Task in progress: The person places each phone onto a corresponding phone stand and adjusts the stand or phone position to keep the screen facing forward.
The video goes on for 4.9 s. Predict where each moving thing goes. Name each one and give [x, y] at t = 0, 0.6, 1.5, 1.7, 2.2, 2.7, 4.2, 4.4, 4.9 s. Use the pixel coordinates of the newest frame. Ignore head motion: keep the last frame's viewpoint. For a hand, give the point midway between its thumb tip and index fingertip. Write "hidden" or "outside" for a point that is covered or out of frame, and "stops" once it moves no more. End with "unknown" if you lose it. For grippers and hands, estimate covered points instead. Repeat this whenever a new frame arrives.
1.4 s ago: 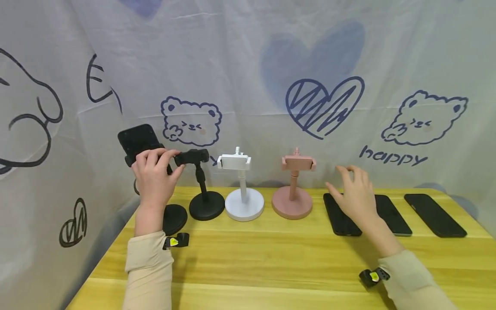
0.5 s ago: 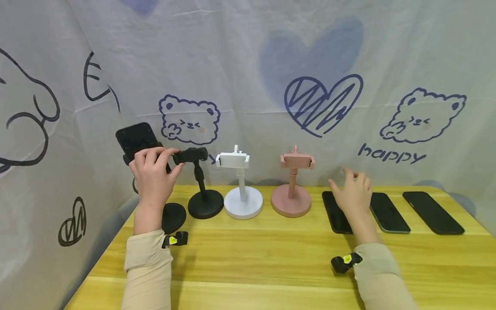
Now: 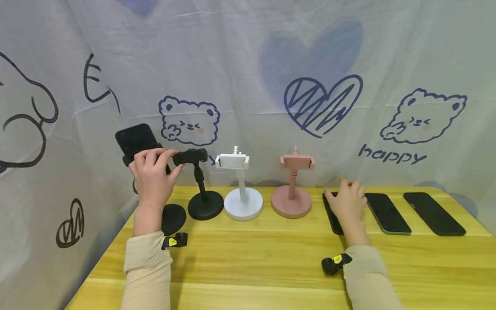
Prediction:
black smartphone: [336, 214] [336, 214] [336, 214] [337, 214] [336, 214] [337, 211] [340, 201] [340, 199] [343, 192]
right hand: [328, 183] [328, 188] [326, 192] [326, 193] [325, 193] [326, 189] [328, 177] [328, 175] [330, 168]

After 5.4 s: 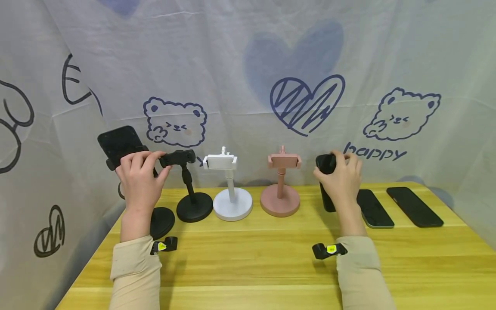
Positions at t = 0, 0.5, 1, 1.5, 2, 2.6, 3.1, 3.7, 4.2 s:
black smartphone: [329, 183] [331, 178] [333, 173] [334, 169] [333, 167] [322, 167] [306, 170] [290, 175] [271, 183]
right hand: [319, 159] [322, 153] [323, 149] [324, 144] [323, 142] [312, 142] [295, 146] [277, 153] [257, 164]

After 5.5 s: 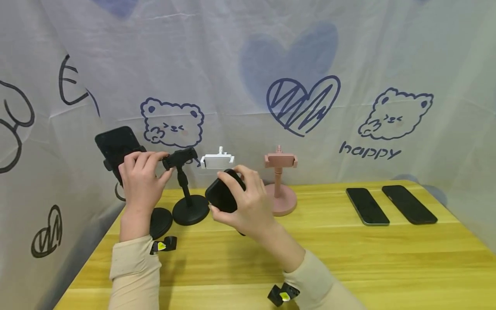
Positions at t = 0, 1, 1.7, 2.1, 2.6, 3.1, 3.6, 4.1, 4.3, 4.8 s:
black smartphone: [231, 201] [219, 192] [212, 186] [206, 182] [196, 178] [188, 172] [182, 165] [175, 164] stops
black phone stand: [184, 184] [184, 184] [184, 185] [184, 184] [185, 187] [187, 191] [187, 196] stops
right hand: [215, 189] [204, 179] [198, 174] [193, 170] [185, 165] [180, 160] [172, 149] [166, 146] [164, 145] [164, 142]

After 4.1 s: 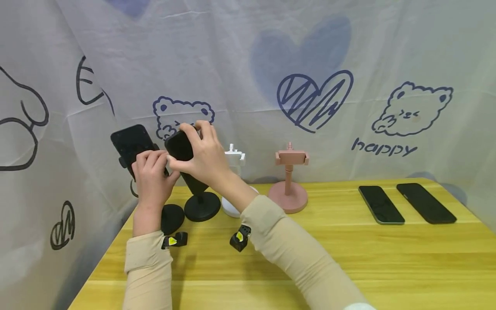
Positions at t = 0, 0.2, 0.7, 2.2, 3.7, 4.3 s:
black smartphone: [188, 161] [186, 159] [187, 157] [195, 157] stops
right hand: [178, 143] [176, 142] [177, 140] [185, 139] stops

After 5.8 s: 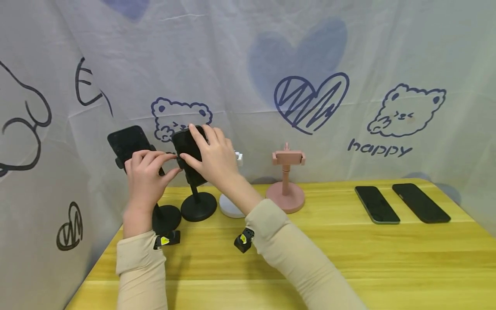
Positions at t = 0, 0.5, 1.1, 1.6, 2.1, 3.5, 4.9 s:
white phone stand: [238, 170] [238, 170] [238, 170] [238, 170] [236, 181] [239, 182] [241, 182]
left hand: [178, 162] [175, 160] [191, 159] [205, 160] [212, 161] [222, 160] [228, 162]
right hand: [188, 142] [197, 152] [220, 161] [236, 170] [257, 180] [321, 173] [355, 172]

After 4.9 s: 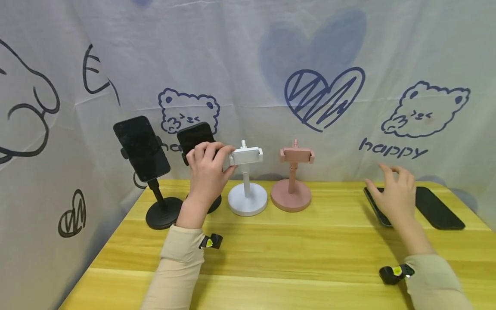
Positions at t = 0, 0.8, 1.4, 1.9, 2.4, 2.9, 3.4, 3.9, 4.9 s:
green-edged smartphone: [382, 209] [382, 209] [382, 209] [384, 209] [383, 208] [384, 210] [384, 212] [383, 209] [379, 199]
right hand: [366, 172] [369, 178] [366, 181] [363, 186] [365, 188] [366, 189] [364, 191] [361, 188] [358, 177]

